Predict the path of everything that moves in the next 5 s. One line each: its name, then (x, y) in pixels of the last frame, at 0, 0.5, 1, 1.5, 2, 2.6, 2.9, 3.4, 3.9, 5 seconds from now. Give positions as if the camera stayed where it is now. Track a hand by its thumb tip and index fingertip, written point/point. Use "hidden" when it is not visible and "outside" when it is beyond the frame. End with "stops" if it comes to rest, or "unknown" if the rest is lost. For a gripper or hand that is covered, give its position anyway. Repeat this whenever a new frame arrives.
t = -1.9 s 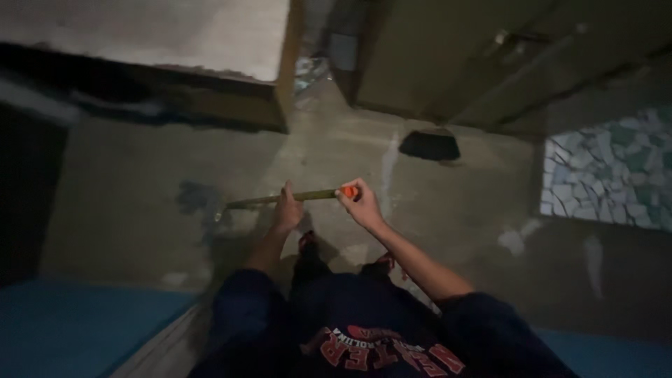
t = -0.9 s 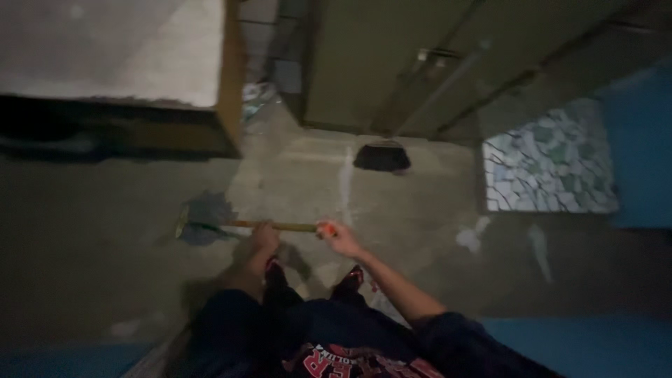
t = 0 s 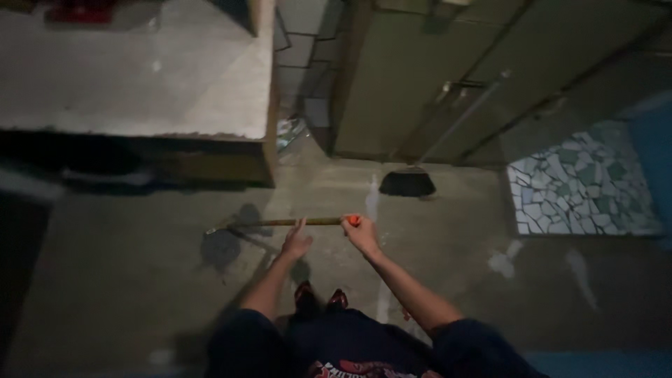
grey string mop with orange-tipped handle: (229, 229) (310, 210) (311, 212) (236, 241) (109, 281) (205, 244) (296, 205) (345, 206) (277, 196) (366, 247)
left hand: (313, 235)/(302, 215) (370, 230)/(370, 223) (362, 235)/(364, 229) (297, 240)/(296, 238) (180, 276)/(163, 267) (277, 251)/(275, 236) (353, 232)/(355, 222) (379, 230)/(380, 223) (259, 191)/(271, 190) (314, 215)/(312, 233)
right hand: (344, 221)/(344, 222) (418, 237)/(418, 236) (410, 240)/(412, 235) (340, 228)/(339, 223) (193, 280)/(189, 281) (306, 246)/(305, 249) (390, 240)/(388, 243) (413, 234)/(418, 234) (273, 199)/(277, 176) (330, 239)/(330, 237)

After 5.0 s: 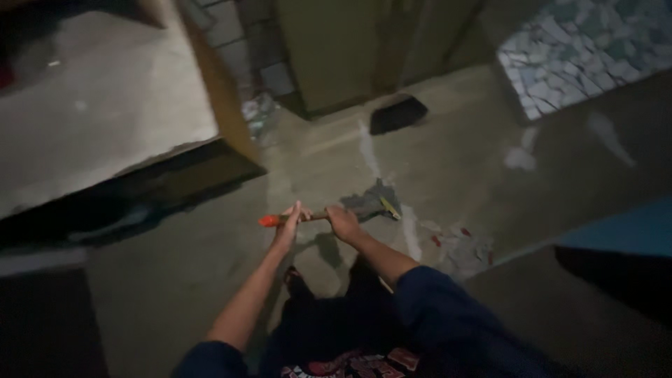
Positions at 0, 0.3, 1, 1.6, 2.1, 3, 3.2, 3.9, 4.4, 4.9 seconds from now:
grey string mop with orange-tipped handle: (370, 207) (423, 199) (412, 190) (364, 168) (372, 148) (385, 139) (376, 137) (383, 146) stops
black-bristled broom with white handle: (398, 112) (398, 112) (398, 112) (398, 112) (398, 112) (396, 129) (401, 137) (425, 141) (400, 174) (419, 198)
left hand: (297, 203)/(304, 219) (380, 181)/(382, 187) (376, 109)/(374, 100) (371, 72)/(358, 58) (373, 52)/(365, 41) (398, 63)/(369, 51) (387, 57)/(354, 51) (443, 109)/(438, 97) (361, 139)/(363, 162) (372, 172)/(367, 191)
right hand: (327, 216)/(327, 213) (395, 197)/(394, 196) (371, 155)/(373, 143) (361, 95)/(357, 96) (373, 73)/(378, 59) (411, 63)/(415, 64) (410, 76)/(414, 83) (412, 135)/(411, 131) (376, 177)/(373, 170) (388, 193)/(387, 195)

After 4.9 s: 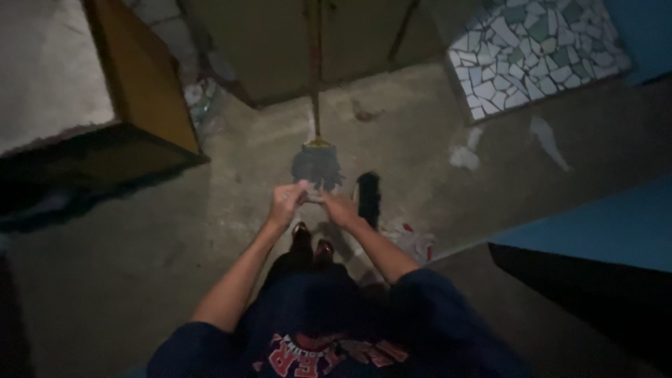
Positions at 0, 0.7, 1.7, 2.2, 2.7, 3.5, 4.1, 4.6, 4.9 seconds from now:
black-bristled broom with white handle: (364, 201) (351, 209) (281, 212) (364, 195) (286, 227) (122, 271) (348, 203) (248, 225) (157, 269)
left hand: (294, 182)/(289, 202) (335, 216)/(324, 222) (161, 229)/(161, 256) (307, 195)/(300, 207) (227, 231)/(229, 236) (96, 271)/(98, 256) (236, 220)/(239, 215) (112, 240)/(120, 246) (32, 246)/(44, 243)
right hand: (323, 199)/(323, 201) (325, 221)/(323, 217) (219, 241)/(218, 233) (315, 206)/(317, 198) (234, 245)/(239, 240) (134, 271)/(137, 266) (271, 219)/(277, 208) (163, 239)/(167, 236) (120, 248)/(119, 238)

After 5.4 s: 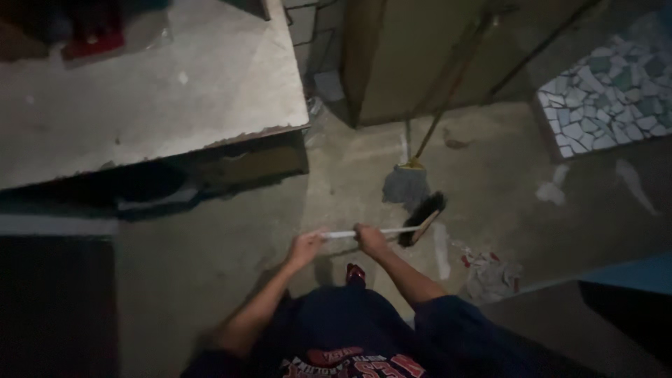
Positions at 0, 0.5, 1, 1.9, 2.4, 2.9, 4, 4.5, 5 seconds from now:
black-bristled broom with white handle: (419, 223) (425, 227) (317, 243) (432, 249) (326, 241) (373, 249) (270, 244) (412, 268) (461, 259)
left hand: (321, 236)/(325, 231) (349, 233)/(349, 228) (244, 259)/(235, 246) (360, 245)/(361, 239) (272, 223)/(272, 216) (299, 212)/(302, 206) (274, 242)/(268, 235) (369, 229)/(368, 222) (363, 232)/(367, 237)
right hand: (355, 237)/(356, 233) (369, 234)/(368, 224) (271, 255)/(269, 247) (378, 246)/(381, 241) (294, 232)/(295, 227) (325, 230)/(326, 225) (265, 258)/(254, 247) (371, 246)/(369, 237) (380, 253)/(375, 245)

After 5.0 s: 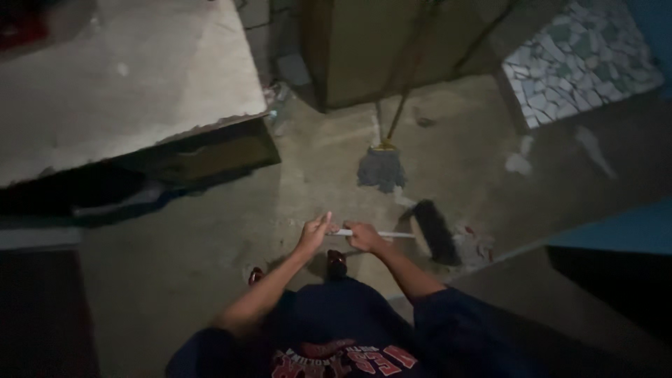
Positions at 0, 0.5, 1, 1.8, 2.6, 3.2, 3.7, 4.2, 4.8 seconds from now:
black-bristled broom with white handle: (428, 234) (203, 218) (291, 246) (335, 228) (282, 265) (444, 247) (409, 235) (391, 238) (239, 242)
left hand: (329, 216)/(334, 221) (225, 231)/(228, 240) (219, 222)/(229, 246) (283, 230)/(280, 223) (279, 249)/(271, 242) (328, 223)/(331, 216) (382, 247)/(385, 231) (344, 246)/(340, 238) (199, 269)/(201, 261)
right hand: (349, 236)/(344, 228) (227, 245)/(229, 240) (255, 260)/(251, 246) (301, 231)/(299, 221) (279, 253)/(278, 241) (371, 232)/(368, 227) (379, 245)/(377, 234) (349, 242)/(350, 232) (212, 265)/(211, 256)

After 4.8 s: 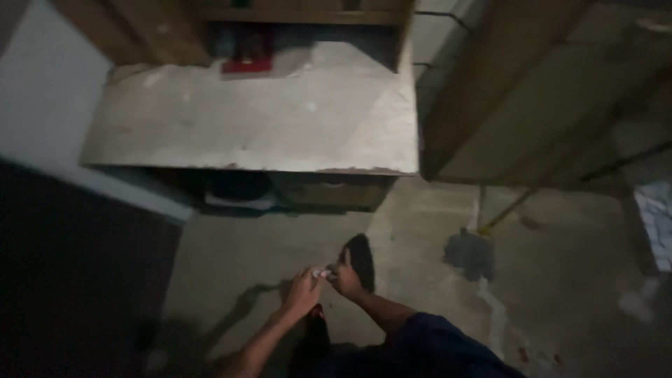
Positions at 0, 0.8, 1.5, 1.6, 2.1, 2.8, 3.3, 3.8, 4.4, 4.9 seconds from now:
black-bristled broom with white handle: (357, 264) (346, 299) (575, 357) (577, 359) (492, 306) (375, 293) (532, 332) (536, 315) (387, 284) (449, 300)
left hand: (322, 276)/(321, 270) (348, 252)/(341, 257) (472, 285)/(468, 285) (474, 296)/(465, 297) (418, 282)/(414, 280) (386, 270)/(378, 267) (456, 300)/(454, 294) (466, 315)/(457, 312) (363, 274)/(362, 266) (388, 279)/(390, 268)
right hand: (325, 276)/(326, 268) (317, 271)/(321, 265) (480, 313)/(482, 315) (483, 313)/(486, 310) (430, 286)/(428, 284) (364, 277)/(358, 268) (470, 311)/(465, 300) (474, 310)/(474, 301) (357, 278)/(358, 270) (403, 291)/(401, 282)

